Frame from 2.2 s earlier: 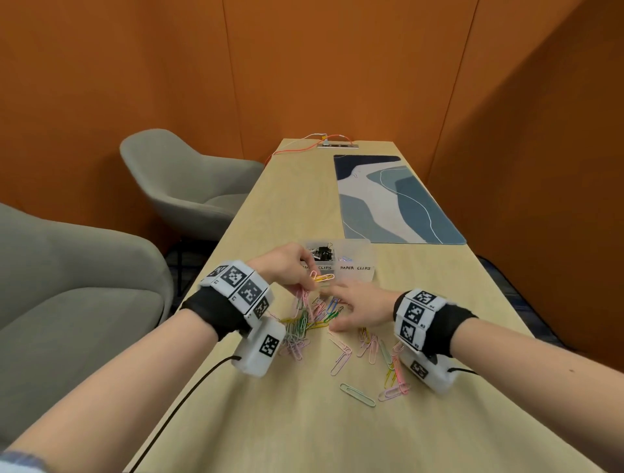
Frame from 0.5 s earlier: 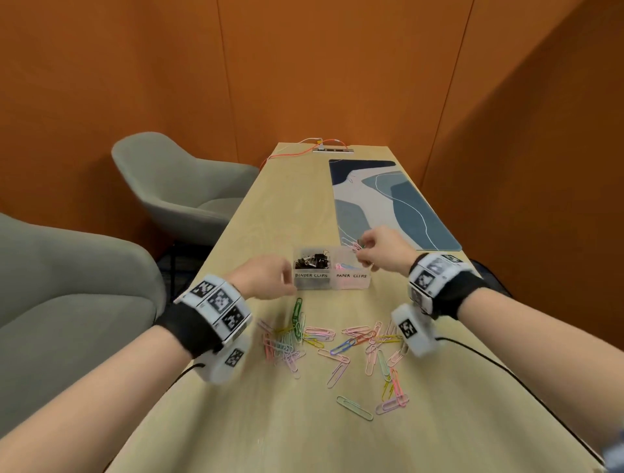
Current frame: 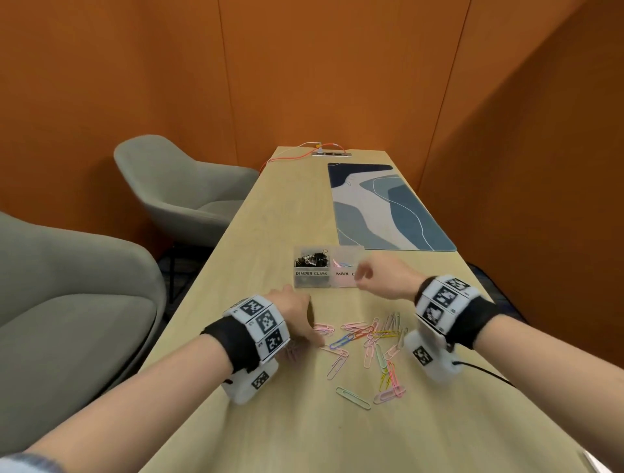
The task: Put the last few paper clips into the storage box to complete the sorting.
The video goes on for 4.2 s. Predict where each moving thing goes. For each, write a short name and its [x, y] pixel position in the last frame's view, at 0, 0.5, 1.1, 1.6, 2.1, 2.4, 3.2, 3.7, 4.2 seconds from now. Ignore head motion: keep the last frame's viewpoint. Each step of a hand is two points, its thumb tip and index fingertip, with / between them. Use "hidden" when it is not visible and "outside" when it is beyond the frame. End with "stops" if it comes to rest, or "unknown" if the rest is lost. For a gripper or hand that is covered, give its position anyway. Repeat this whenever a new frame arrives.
bunch of yellow and green paper clips: hidden [315, 317] [311, 309] [320, 270] [346, 248] hidden hidden hidden hidden
bunch of pink paper clips: [359, 331] [353, 326] [358, 306] [345, 245] hidden hidden hidden hidden hidden
yellow paper clip: hidden hidden hidden [340, 327] [340, 327] [340, 327] [344, 332] [354, 305] [341, 244]
left hand: [326, 344]/[304, 309] [312, 319]/[315, 308] [313, 299]/[318, 292] [323, 265]/[324, 256] [346, 234]/[347, 228] [351, 236]/[349, 243] [319, 357]/[315, 316] [310, 314]/[314, 312] [315, 315]/[314, 308]
right hand: [360, 279]/[356, 277] [361, 332]/[359, 324] [365, 312]/[365, 312] [348, 247]/[348, 251] [389, 256]/[368, 247] [370, 288]/[354, 291] [351, 329]/[347, 325] [361, 310]/[362, 313] [351, 247]/[341, 246]

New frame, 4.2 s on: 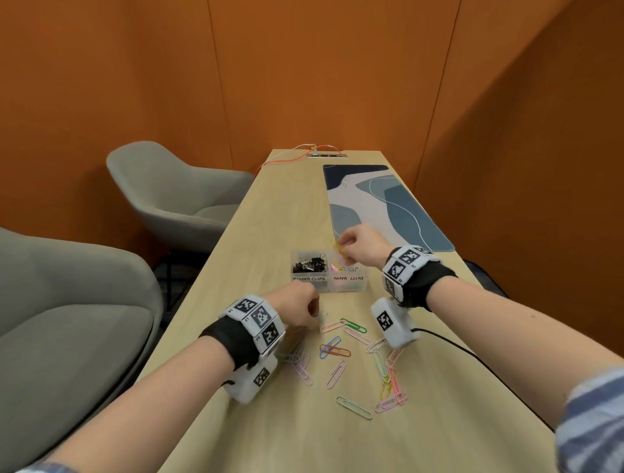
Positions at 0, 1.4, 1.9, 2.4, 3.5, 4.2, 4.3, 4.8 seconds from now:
bunch of pink paper clips: [392, 400] [348, 329] [358, 328] [362, 254] [347, 268] hidden hidden hidden
bunch of green, yellow and pink paper clips: hidden hidden hidden [368, 336] [349, 329] [361, 275] [354, 248] [347, 263]
bunch of blue, purple and red paper clips: hidden hidden [332, 348] [332, 348] [334, 341] [323, 320] [322, 314] [333, 265]
left hand: [314, 321]/[313, 314] [336, 294]/[349, 277] [343, 253]/[349, 253] [332, 245]/[340, 249] [323, 338]/[329, 331] [307, 322]/[316, 319] [308, 318]/[316, 317] [319, 276]/[327, 275]
right hand: [349, 251]/[338, 250] [354, 346]/[339, 323] [367, 326]/[365, 325] [366, 258]/[366, 262] [364, 329]/[355, 329] [369, 275]/[360, 271] [364, 247]/[355, 245] [371, 255]/[352, 257]

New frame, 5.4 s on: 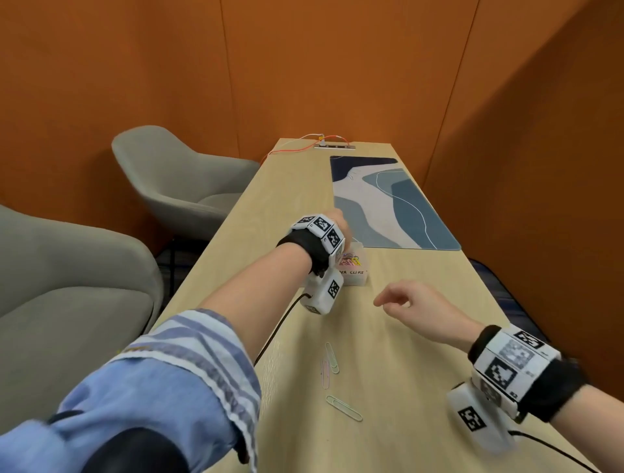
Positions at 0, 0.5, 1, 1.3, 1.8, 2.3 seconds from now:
light green paper clip: [344, 408] [344, 408] [344, 408] [358, 418] [355, 381] [329, 317]
bunch of pale pink and green paper clips: [330, 364] [327, 365] [355, 336] [370, 320] [387, 285] [355, 254]
left hand: [343, 251]/[340, 248] [344, 230]/[348, 236] [315, 291]/[320, 294] [348, 407]/[356, 374] [342, 378]/[349, 369] [327, 330]/[333, 331]
right hand: [388, 304]/[374, 306] [328, 371]/[323, 367] [355, 337]/[336, 335] [370, 316]/[364, 316] [396, 285]/[376, 278] [365, 258]/[351, 246]

